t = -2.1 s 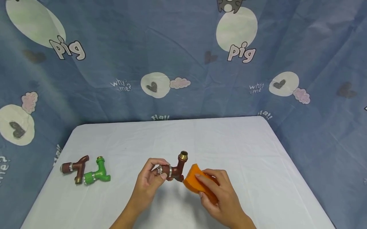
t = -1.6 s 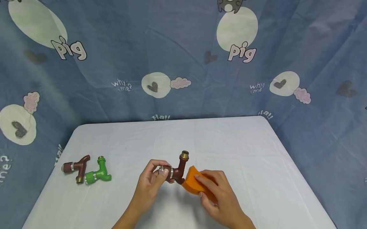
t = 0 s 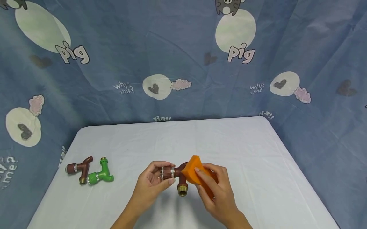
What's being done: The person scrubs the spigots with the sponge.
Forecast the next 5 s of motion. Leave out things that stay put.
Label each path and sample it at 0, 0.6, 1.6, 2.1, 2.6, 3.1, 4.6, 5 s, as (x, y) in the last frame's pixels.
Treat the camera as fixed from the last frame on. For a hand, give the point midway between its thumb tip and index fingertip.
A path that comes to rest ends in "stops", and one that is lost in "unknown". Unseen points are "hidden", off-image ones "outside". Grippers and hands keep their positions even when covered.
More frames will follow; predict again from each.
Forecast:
brown spigot: (180, 172) (178, 174) (182, 178) (178, 177) (180, 179) (185, 179) (182, 178) (181, 182)
orange sponge: (197, 173) (192, 179) (197, 175) (191, 179) (195, 181) (200, 179) (205, 175) (198, 181)
left hand: (167, 171) (170, 175) (172, 176) (174, 177) (174, 177) (174, 177) (174, 179) (176, 182)
right hand: (191, 176) (189, 185) (193, 180) (188, 184) (191, 187) (197, 183) (200, 180) (194, 184)

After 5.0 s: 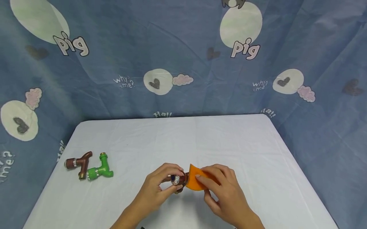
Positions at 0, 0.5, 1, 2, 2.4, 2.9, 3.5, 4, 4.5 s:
orange sponge: (200, 179) (206, 175) (204, 178) (205, 182) (200, 181) (197, 181) (199, 175) stops
left hand: (177, 180) (172, 171) (172, 172) (167, 170) (167, 170) (169, 172) (174, 174) stops
right hand: (196, 182) (203, 178) (200, 181) (199, 184) (194, 182) (192, 182) (192, 175) stops

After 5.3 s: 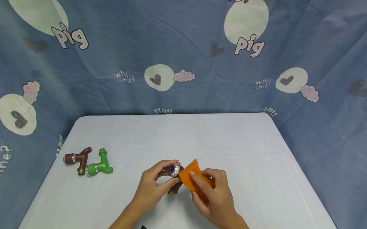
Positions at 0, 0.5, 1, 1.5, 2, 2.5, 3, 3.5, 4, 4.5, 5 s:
brown spigot: (178, 173) (180, 174) (181, 173) (178, 172) (177, 174) (176, 172) (174, 170) (170, 174) (178, 175) stops
orange sponge: (194, 179) (201, 177) (206, 176) (207, 176) (203, 174) (195, 179) (207, 175) (188, 175) (196, 172) (202, 170) (199, 172)
right hand: (189, 181) (195, 178) (197, 176) (198, 176) (195, 176) (188, 181) (198, 176) (182, 179) (189, 176) (194, 173) (192, 176)

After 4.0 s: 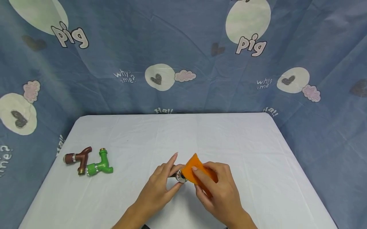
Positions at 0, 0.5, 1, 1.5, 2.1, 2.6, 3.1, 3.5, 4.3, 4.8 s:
brown spigot: (179, 176) (181, 175) (179, 175) (178, 172) (177, 173) (177, 172) (177, 170) (178, 170) (176, 172) (182, 166)
orange sponge: (197, 172) (203, 171) (200, 173) (195, 179) (191, 181) (193, 179) (204, 175) (201, 176) (202, 174) (199, 175)
left hand: (174, 169) (175, 170) (178, 175) (176, 171) (175, 172) (175, 172) (175, 169) (174, 168) (171, 162) (168, 164)
right hand: (189, 176) (195, 173) (193, 177) (190, 183) (185, 185) (186, 182) (197, 176) (194, 177) (194, 174) (193, 173)

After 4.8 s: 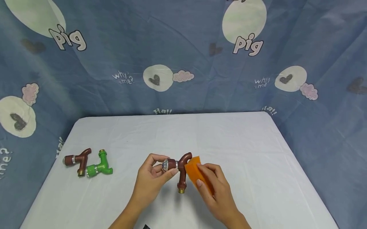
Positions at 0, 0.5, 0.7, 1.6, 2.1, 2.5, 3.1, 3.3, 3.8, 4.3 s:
brown spigot: (181, 166) (174, 159) (173, 158) (173, 156) (174, 157) (174, 156) stops
orange sponge: (198, 174) (194, 186) (195, 185) (191, 189) (197, 187) (190, 200) (182, 205) (183, 193) (193, 180) (189, 185)
left hand: (167, 164) (159, 160) (158, 159) (157, 159) (156, 159) (156, 158) (154, 159) (155, 159) stops
right hand: (192, 173) (188, 184) (189, 184) (187, 188) (191, 178) (185, 187) (180, 196) (180, 198) (187, 187) (186, 190)

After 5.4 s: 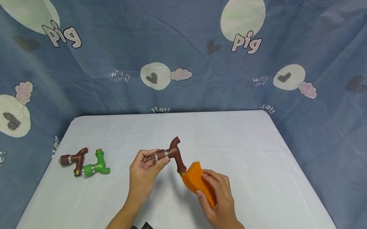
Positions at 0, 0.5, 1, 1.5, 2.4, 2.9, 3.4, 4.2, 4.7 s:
brown spigot: (174, 153) (175, 153) (176, 153) (176, 154) (181, 155) (184, 156) (202, 143) (214, 135) (214, 135)
orange sponge: (198, 183) (202, 179) (203, 179) (203, 179) (202, 182) (209, 181) (218, 181) (227, 182) (227, 181)
left hand: (158, 155) (158, 156) (160, 155) (161, 156) (166, 156) (169, 156) (187, 142) (202, 132) (201, 133)
right hand: (195, 182) (196, 177) (197, 176) (197, 176) (199, 179) (204, 177) (212, 177) (223, 178) (222, 178)

